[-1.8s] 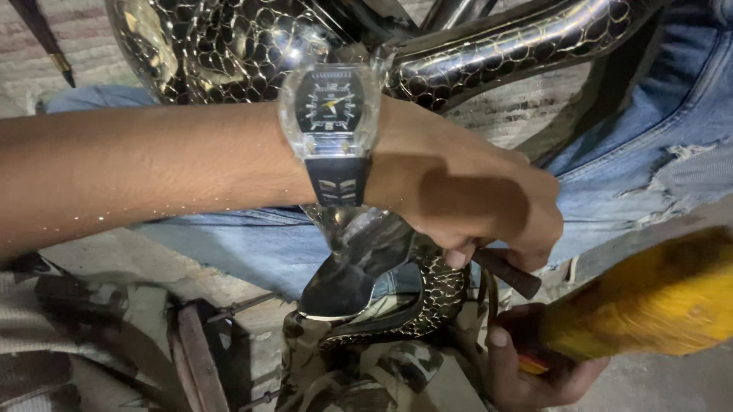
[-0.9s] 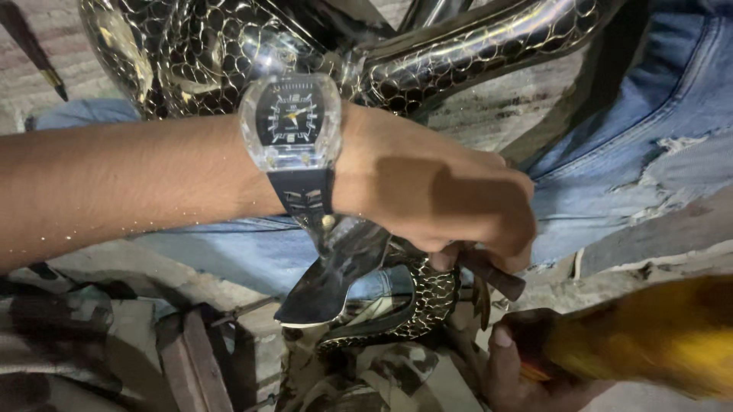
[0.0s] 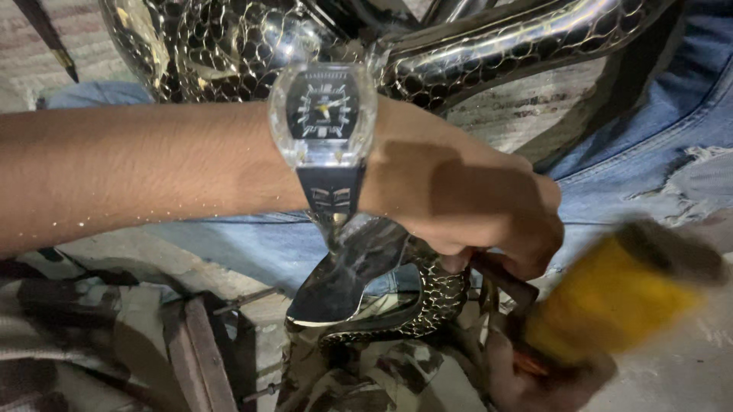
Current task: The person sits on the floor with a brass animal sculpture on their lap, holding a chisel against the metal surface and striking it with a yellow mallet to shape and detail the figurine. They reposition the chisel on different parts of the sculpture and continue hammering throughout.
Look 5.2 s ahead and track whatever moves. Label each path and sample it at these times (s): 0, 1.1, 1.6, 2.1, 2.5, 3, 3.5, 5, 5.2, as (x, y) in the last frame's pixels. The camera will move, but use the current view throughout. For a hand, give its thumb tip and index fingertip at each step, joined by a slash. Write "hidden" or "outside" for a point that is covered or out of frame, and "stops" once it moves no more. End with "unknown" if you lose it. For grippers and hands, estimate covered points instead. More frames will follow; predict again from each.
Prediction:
dark steel chisel: (497, 275) (507, 278) (504, 276) (507, 276) (511, 277) (510, 278) (516, 277) stops
yellow taped mallet: (607, 303) (655, 371) (637, 348) (650, 368) (649, 356) (658, 363) (661, 369) (650, 364) (607, 350)
left hand: (528, 262)/(501, 274) (526, 247)/(530, 256) (519, 239)/(522, 248) (542, 240)/(536, 249) (506, 281)/(556, 279) (502, 268)/(536, 264) (556, 243)/(538, 267) (525, 240)/(478, 233) (522, 249)/(474, 242)
right hand: (516, 331)/(600, 334) (540, 321)/(551, 320) (513, 348)/(520, 355) (534, 335)/(539, 334) (515, 330)/(531, 323) (517, 318)/(544, 312) (522, 316)/(549, 317) (516, 325)/(521, 339) (524, 311)/(525, 318)

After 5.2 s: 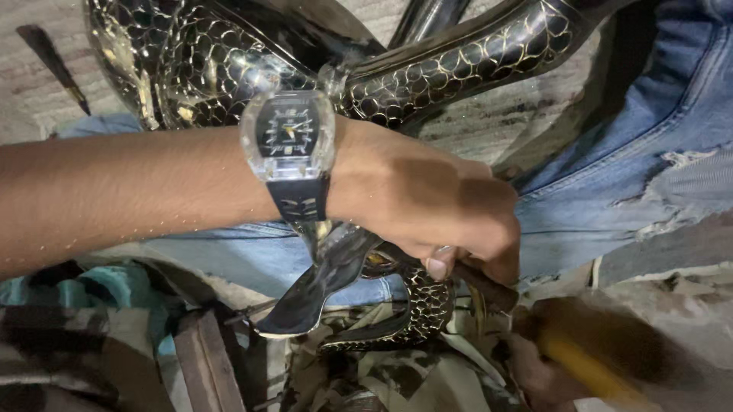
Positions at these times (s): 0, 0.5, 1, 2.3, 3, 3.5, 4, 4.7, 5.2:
dark steel chisel: (481, 283) (482, 283) (485, 285) (489, 283) (493, 282) (500, 282) (490, 281) stops
yellow taped mallet: (607, 357) (620, 350) (645, 363) (639, 357) (631, 362) (641, 361) (632, 355) (623, 348) (586, 339)
left hand: (484, 256)/(436, 250) (489, 252)/(434, 236) (488, 252)/(445, 238) (459, 276)/(466, 252) (450, 261)/(438, 235) (489, 253)/(450, 239) (501, 255)/(455, 246) (507, 253)/(474, 267) (501, 252)/(462, 264)
right hand: (521, 317)/(523, 324) (521, 352)/(524, 364) (492, 322)/(510, 305) (554, 289)/(530, 281) (531, 307)/(529, 300) (524, 308)/(535, 286) (532, 310)/(535, 296) (531, 316)/(527, 316) (517, 317)/(513, 317)

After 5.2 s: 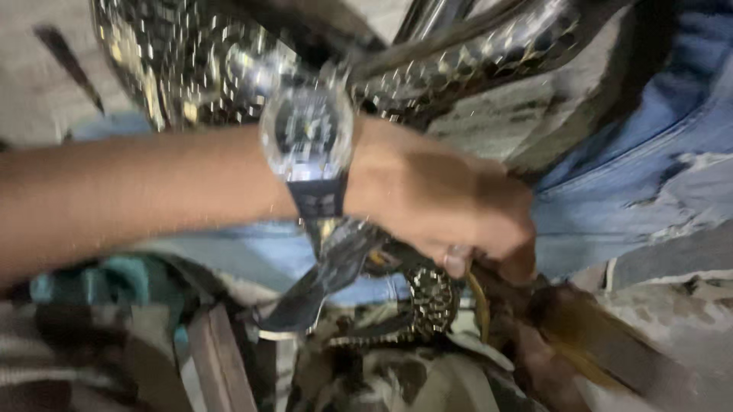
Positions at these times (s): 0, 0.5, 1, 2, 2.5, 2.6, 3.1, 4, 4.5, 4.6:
dark steel chisel: (497, 286) (496, 284) (501, 283) (503, 278) (504, 281) (503, 278) (501, 280) (504, 277) stops
yellow taped mallet: (596, 341) (570, 315) (631, 355) (580, 324) (641, 361) (630, 362) (584, 323) (643, 353) (634, 352) (636, 351)
left hand: (506, 254)/(466, 266) (511, 257)/(459, 252) (501, 251)/(458, 243) (510, 245)/(469, 235) (484, 272)/(454, 245) (500, 238)/(465, 248) (502, 240)/(458, 238) (495, 254)/(473, 252) (467, 259)/(483, 251) (466, 264)/(491, 259)
right hand: (525, 316)/(521, 317) (516, 318)/(511, 320) (516, 314)/(510, 317) (524, 312)/(516, 316) (518, 303)/(509, 308) (520, 303)/(513, 309) (587, 293)/(554, 306) (555, 303)/(550, 281) (521, 288)/(543, 271) (520, 287)/(544, 270)

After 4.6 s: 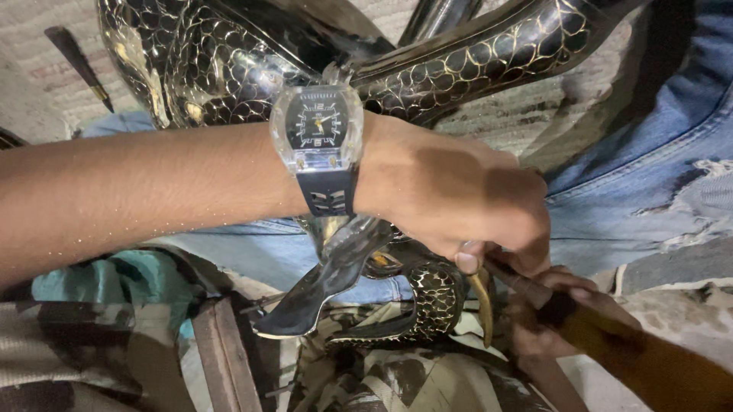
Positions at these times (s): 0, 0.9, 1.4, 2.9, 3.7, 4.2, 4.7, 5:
black and brass elephant sculpture: (305, 76) (305, 76) (305, 76) (305, 76) (305, 76) (316, 140) (301, 130) (285, 85)
dark steel chisel: (510, 278) (511, 276) (513, 281) hidden outside (260, 305) (274, 304) (215, 294)
yellow taped mallet: (644, 360) (627, 349) (644, 360) (685, 240) (696, 267) stops
left hand: (470, 268)/(496, 263) (527, 244)/(477, 248) (511, 248)/(471, 251) outside (186, 378)/(157, 379) (314, 285)/(290, 284) (299, 293)/(284, 299) (229, 313)/(232, 298)
right hand: (526, 292)/(551, 275) (510, 283)/(539, 275) (513, 290)/(548, 276) (563, 259)/(707, 262) (670, 152)/outside outside outside (527, 7)/(546, 16)

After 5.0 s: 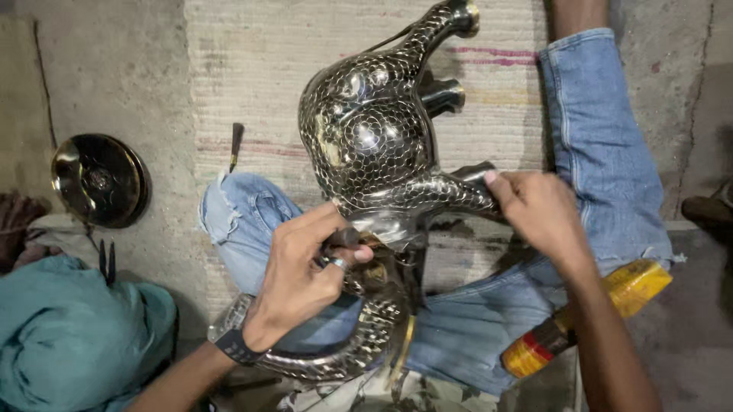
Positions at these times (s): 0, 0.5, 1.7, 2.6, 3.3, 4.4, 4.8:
black and brass elephant sculpture: (378, 177) (374, 184) (387, 195) stops
dark steel chisel: (341, 240) (346, 252) (347, 274) (455, 360) (488, 233) (504, 247) (502, 248)
yellow taped mallet: (586, 317) (586, 317) (591, 311) (592, 313) (632, 307) (622, 290) (618, 289)
left hand: (340, 256)/(351, 243) (335, 272)/(345, 252) (354, 280)/(347, 256) (471, 341)/(472, 324) (503, 253)/(495, 222) (506, 259)/(506, 235) (503, 259)/(505, 237)
right hand: (490, 175)/(498, 186) (471, 222)/(475, 226) (578, 297)/(619, 292) (540, 315)/(610, 326) (591, 330)/(635, 321) (592, 314)/(629, 301) (589, 315)/(627, 302)

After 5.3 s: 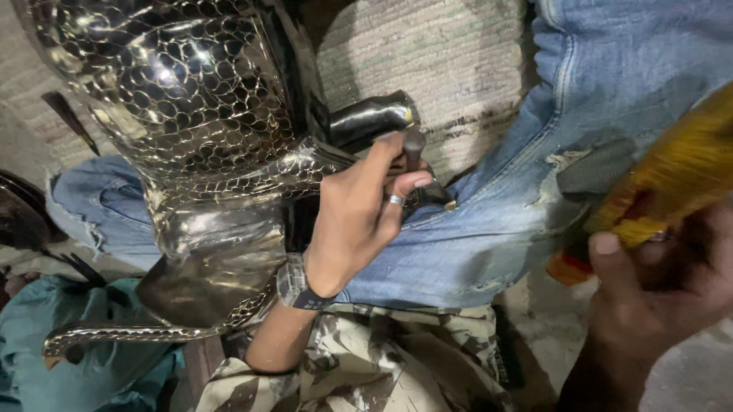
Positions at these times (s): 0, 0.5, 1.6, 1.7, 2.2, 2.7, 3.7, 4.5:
yellow taped mallet: (659, 189) (647, 275) (531, 107) (537, 98) (573, 76) (507, 133) stops
left hand: (396, 182)/(409, 139) (392, 185)/(409, 145) (389, 188)/(408, 148) (390, 187)/(407, 148) (388, 188)/(406, 154) (389, 188)/(408, 146) (388, 187)/(403, 150) (392, 183)/(406, 139)
right hand: (598, 232)/(672, 204) (615, 263)/(670, 237) (619, 166)/(599, 79) (616, 165)/(593, 82) (614, 173)/(578, 109) (623, 182)/(574, 126) (615, 195)/(583, 142) (601, 187)/(599, 111)

